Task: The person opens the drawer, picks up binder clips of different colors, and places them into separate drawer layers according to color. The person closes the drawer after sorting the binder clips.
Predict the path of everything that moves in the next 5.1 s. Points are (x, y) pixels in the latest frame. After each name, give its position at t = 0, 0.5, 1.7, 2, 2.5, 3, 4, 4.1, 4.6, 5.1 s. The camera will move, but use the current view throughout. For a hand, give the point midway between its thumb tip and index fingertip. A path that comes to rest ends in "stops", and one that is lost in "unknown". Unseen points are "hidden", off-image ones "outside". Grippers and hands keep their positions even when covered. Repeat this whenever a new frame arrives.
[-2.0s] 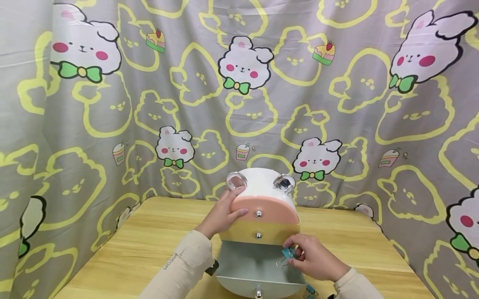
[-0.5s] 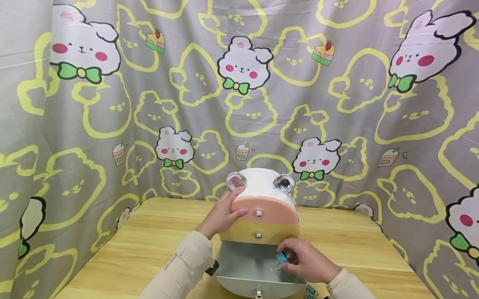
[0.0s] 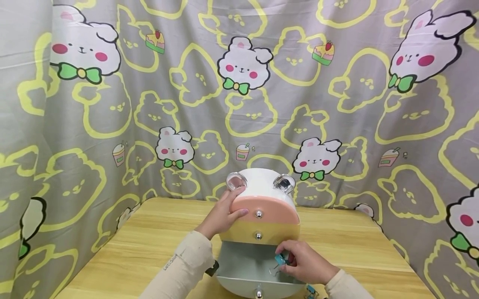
large blue binder clip: (280, 261) (279, 262) (276, 264) (276, 264) (255, 274) stops
right hand: (278, 266) (276, 267) (274, 268) (274, 268) (275, 269) (279, 267) (293, 262) (294, 262) (302, 264) (306, 269)

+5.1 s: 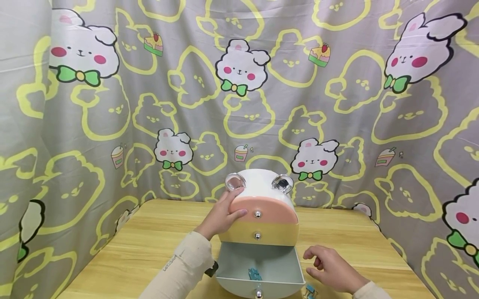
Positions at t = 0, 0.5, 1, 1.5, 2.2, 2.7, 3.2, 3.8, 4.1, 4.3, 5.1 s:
right hand: (305, 268) (307, 273) (307, 277) (307, 282) (308, 288) (308, 289) (310, 292) (314, 295) (316, 295) (316, 293) (317, 287)

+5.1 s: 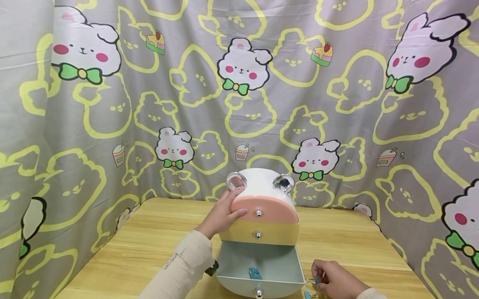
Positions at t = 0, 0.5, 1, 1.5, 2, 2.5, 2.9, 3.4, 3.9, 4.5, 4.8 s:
small blue binder clip: (317, 281) (317, 279) (317, 274) (318, 270) (318, 266) (319, 263) (319, 263) (319, 260) (317, 259) (313, 258) (311, 259)
right hand: (317, 287) (319, 284) (318, 280) (318, 276) (318, 271) (317, 268) (317, 267) (316, 264) (315, 262) (312, 262) (309, 261)

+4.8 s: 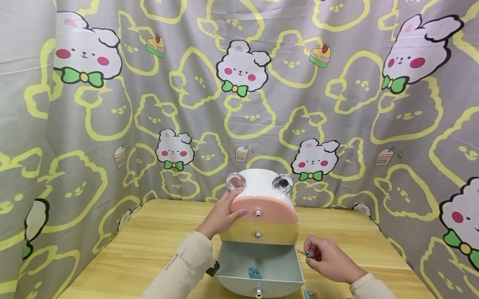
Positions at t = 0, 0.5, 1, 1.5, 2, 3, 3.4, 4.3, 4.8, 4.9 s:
small blue binder clip: (307, 254) (302, 254) (297, 254) (261, 268) stops
right hand: (308, 260) (302, 259) (298, 260) (295, 259) (299, 261) (306, 276) (305, 281) unknown

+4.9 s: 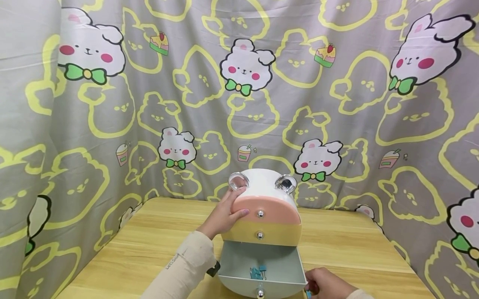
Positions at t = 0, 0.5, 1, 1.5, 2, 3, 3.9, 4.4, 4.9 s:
small blue binder clip: (309, 294) (309, 290) (309, 286) (309, 283) (309, 278) (310, 268) (309, 262) (307, 261) (306, 258)
right hand: (304, 298) (308, 296) (310, 292) (309, 289) (309, 283) (308, 273) (308, 267) (307, 266) (305, 263)

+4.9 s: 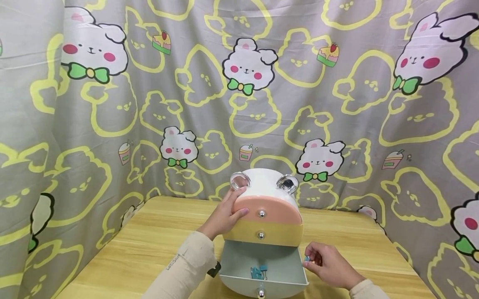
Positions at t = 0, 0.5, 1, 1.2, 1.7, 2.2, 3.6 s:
small blue binder clip: (307, 258) (303, 257) (301, 257) (299, 257) (296, 256) (292, 256) (268, 276)
right hand: (306, 264) (302, 262) (299, 262) (299, 262) (295, 261) (291, 261) (317, 262)

